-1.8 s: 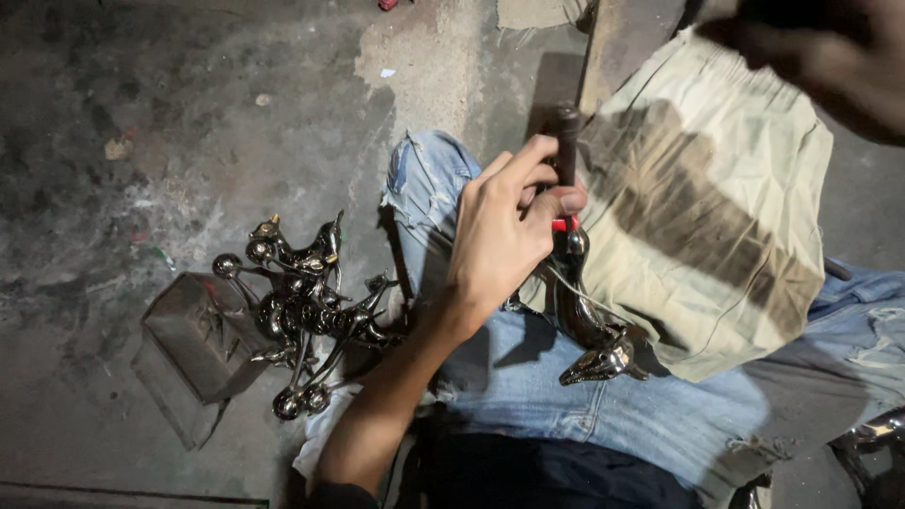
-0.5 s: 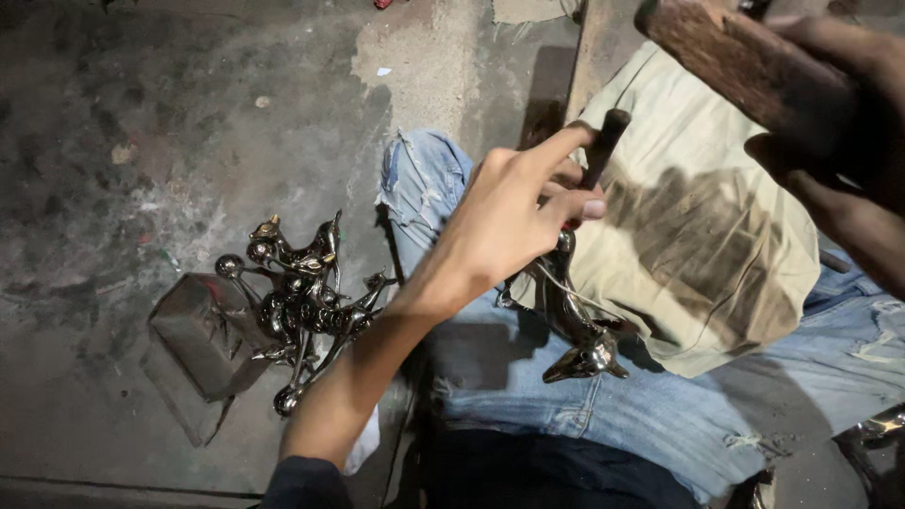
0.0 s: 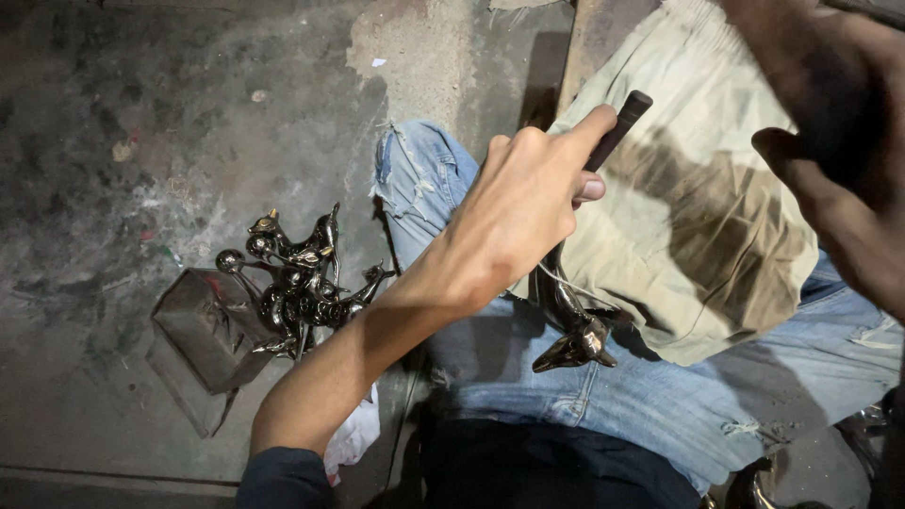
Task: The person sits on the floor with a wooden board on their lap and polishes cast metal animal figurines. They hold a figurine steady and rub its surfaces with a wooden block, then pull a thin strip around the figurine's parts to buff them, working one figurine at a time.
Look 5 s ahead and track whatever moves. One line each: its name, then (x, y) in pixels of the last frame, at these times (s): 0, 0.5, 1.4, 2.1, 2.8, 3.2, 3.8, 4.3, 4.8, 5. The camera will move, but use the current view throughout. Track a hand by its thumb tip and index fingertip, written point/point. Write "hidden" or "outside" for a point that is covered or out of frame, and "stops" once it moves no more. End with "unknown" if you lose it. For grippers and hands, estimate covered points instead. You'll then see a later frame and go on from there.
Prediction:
wooden block mallet: (820, 85) (820, 126) (865, 237) (740, 144) (693, 97) (553, 22) (404, 118) (865, 143) (832, 157) (850, 180)
metal chisel with red band: (608, 141) (625, 156) (636, 197) (596, 177) (549, 174) (511, 188) (496, 224) (511, 185) (609, 169) (612, 172)
left hand: (549, 187)/(610, 116) (568, 187)/(628, 134) (602, 217)/(642, 187) (569, 198)/(593, 165) (545, 194)/(550, 178) (532, 201)/(532, 200) (530, 222)/(519, 222) (540, 212)/(533, 186) (564, 196)/(604, 156) (562, 199)/(606, 161)
right hand: (767, 150)/(810, 41) (772, 188)/(767, 134) (807, 242)/(811, 223) (803, 186)/(789, 102) (722, 89)/(680, 29) (656, 87)/(580, 42) (577, 120)/(475, 84) (758, 175)/(757, 119) (799, 226)/(788, 185) (799, 224)/(781, 188)

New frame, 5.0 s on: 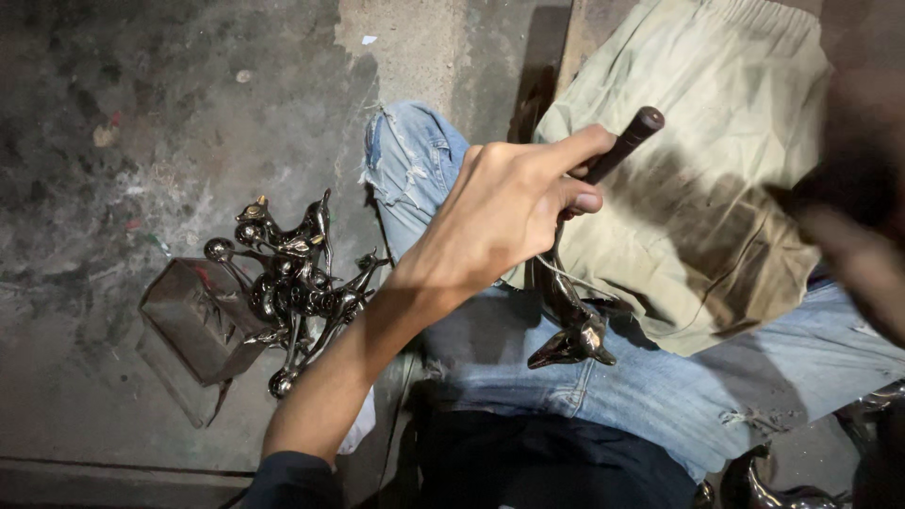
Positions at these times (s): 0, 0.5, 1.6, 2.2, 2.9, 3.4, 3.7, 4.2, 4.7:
wooden block mallet: (860, 163) (835, 231) (867, 197) (618, 171) (395, 219) (524, 222) (741, 267) (883, 242) (770, 220)
metal chisel with red band: (614, 156) (636, 187) (585, 210) hidden hidden hidden (463, 232) (601, 189) (620, 191)
left hand: (561, 184)/(608, 144) (591, 200)/(635, 178) (561, 211)/(590, 197) (524, 223)/(542, 215) (514, 246)/(503, 233) (525, 247)/(520, 239) (499, 236)/(500, 227) (574, 202)/(597, 172) (566, 205)/(607, 181)
right hand: (804, 209)/(787, 171) (782, 266)/(801, 206) (786, 231)/(786, 195) (702, 208)/(639, 171) (604, 170)/(461, 162) (644, 199)/(508, 193) (731, 193)/(715, 100) (792, 271)/(816, 233) (779, 254)/(773, 206)

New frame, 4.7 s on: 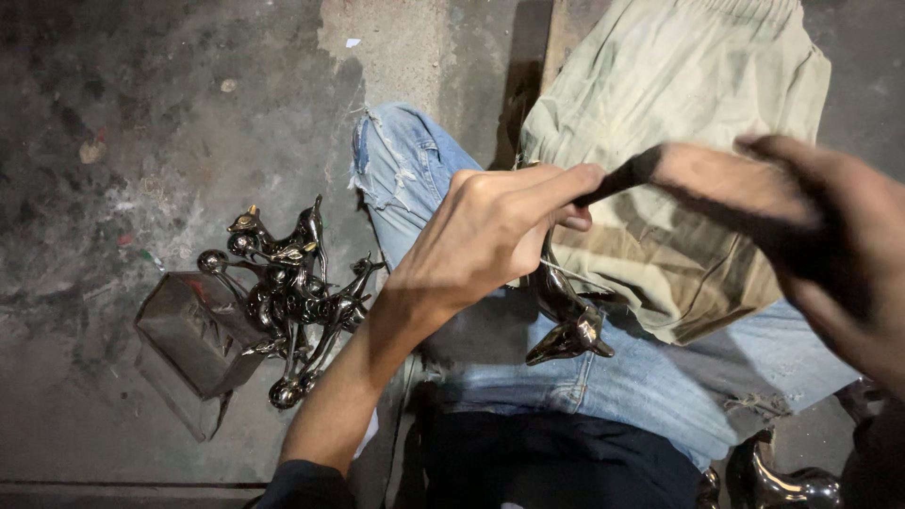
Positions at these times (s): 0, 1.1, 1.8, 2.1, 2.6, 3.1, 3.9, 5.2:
wooden block mallet: (764, 205) (747, 252) (799, 294) (749, 284) (753, 269) (722, 220) (707, 217) (427, 265)
metal chisel with red band: (611, 184) (632, 223) (635, 250) (636, 257) (618, 253) (595, 239) (523, 254) hidden
left hand: (557, 201)/(597, 174) (568, 208)/(626, 207) (572, 215)/(633, 224) (563, 211)/(629, 231) (566, 223)/(604, 234) (549, 221)/(589, 216) (530, 255)/(539, 217) (511, 247)/(506, 229)
right hand: (773, 239)/(765, 191) (760, 295)/(792, 227) (757, 286)/(799, 258) (742, 299)/(768, 266) (767, 287)/(797, 236) (763, 238)/(726, 169) (725, 202)/(627, 149) (619, 200)/(453, 223)

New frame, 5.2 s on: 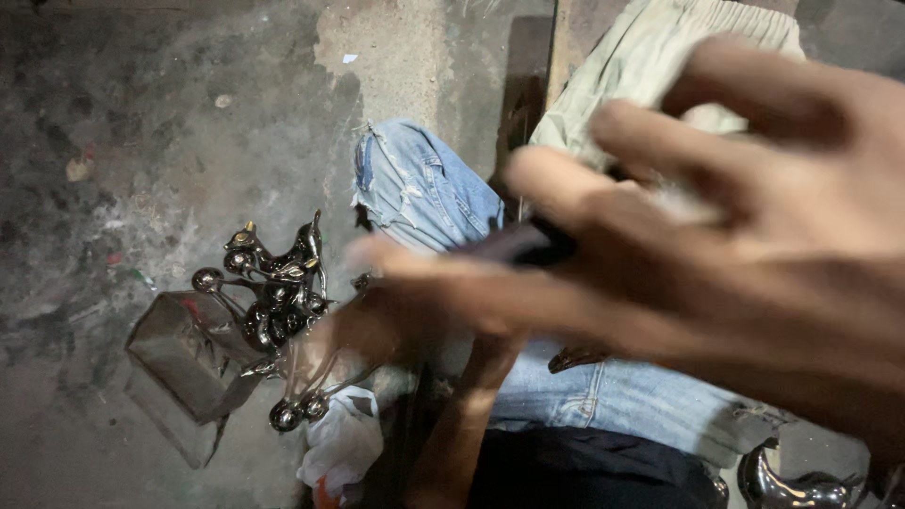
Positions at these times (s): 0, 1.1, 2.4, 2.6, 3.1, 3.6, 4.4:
wooden block mallet: (445, 283) (837, 214) (830, 321) (780, 333) (838, 325) (756, 315) (829, 317)
metal chisel with red band: hidden (605, 229) (636, 274) (634, 291) (640, 283) (648, 288) (633, 301)
left hand: (514, 259)/(508, 241) (545, 223)/(598, 215) (577, 253)/(626, 252) (580, 262)/(626, 262) (590, 246)/(634, 260) (600, 254)/(637, 261) (589, 261)/(621, 273)
right hand: (636, 215)/(473, 240) (769, 259)/(773, 232) (758, 320)/(791, 280) (735, 326)/(770, 293) (786, 314)/(820, 299) (766, 304)/(787, 308) (776, 298)/(813, 276)

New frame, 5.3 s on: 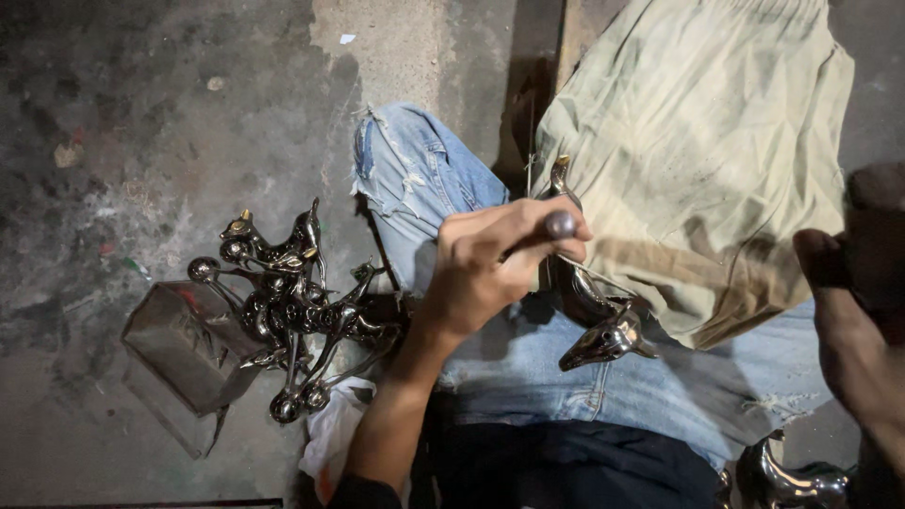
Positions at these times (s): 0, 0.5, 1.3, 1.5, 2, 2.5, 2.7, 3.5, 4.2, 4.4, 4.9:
wooden block mallet: (877, 240) (878, 202) (681, 268) (679, 232) (590, 182) (464, 148) (493, 177) (474, 177) (816, 221) (865, 237) (836, 261)
metal chisel with red band: (560, 228) (559, 252) (531, 261) (526, 256) (515, 243) (504, 232) (498, 230) (478, 249) (611, 228) (610, 225) (639, 246)
left hand: (575, 228)/(582, 209) (576, 243)/(577, 229) (568, 253)/(561, 239) (565, 254)/(546, 230) (522, 240)/(548, 230) (531, 229)/(533, 228) (529, 227)/(527, 229) (511, 250)/(504, 232) (579, 221)/(619, 207) (571, 219)/(616, 206) (586, 234)/(633, 217)
right hand: (815, 248)/(813, 285) (792, 208)/(794, 202) (738, 225)/(681, 166) (745, 206)/(673, 138) (687, 154)/(601, 68) (634, 140)/(530, 93) (651, 109)/(516, 87) (635, 139)/(510, 76) (791, 260)/(774, 229) (800, 255)/(779, 221) (782, 267)/(776, 252)

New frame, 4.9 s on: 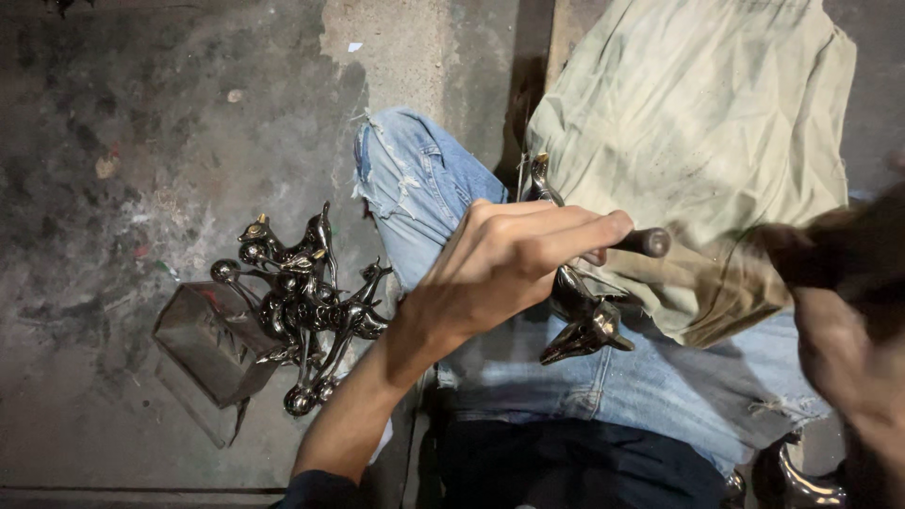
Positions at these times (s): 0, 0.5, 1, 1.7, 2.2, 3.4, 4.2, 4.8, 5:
wooden block mallet: (848, 254) (856, 278) (724, 269) (730, 93) (473, 87) (678, 277) (669, 248) (855, 237) (851, 222)
metal chisel with red band: (626, 242) (617, 269) (566, 265) (530, 228) (504, 212) (476, 290) (530, 295) (493, 224) (552, 207)
left hand: (578, 230)/(615, 212) (582, 239)/(618, 240) (561, 240)/(579, 238) (532, 228)/(550, 235) (531, 218)/(530, 223) (529, 338)/(493, 289) (577, 313)/(534, 278) (514, 242)/(509, 215) (576, 231)/(570, 186)
right hand: (791, 261)/(785, 246) (794, 285)/(814, 280) (798, 267)/(774, 209) (700, 149)/(676, 83) (631, 93)/(526, 47) (625, 366)/(646, 260) (651, 327)/(646, 248) (743, 272)/(804, 225) (737, 277)/(794, 242)

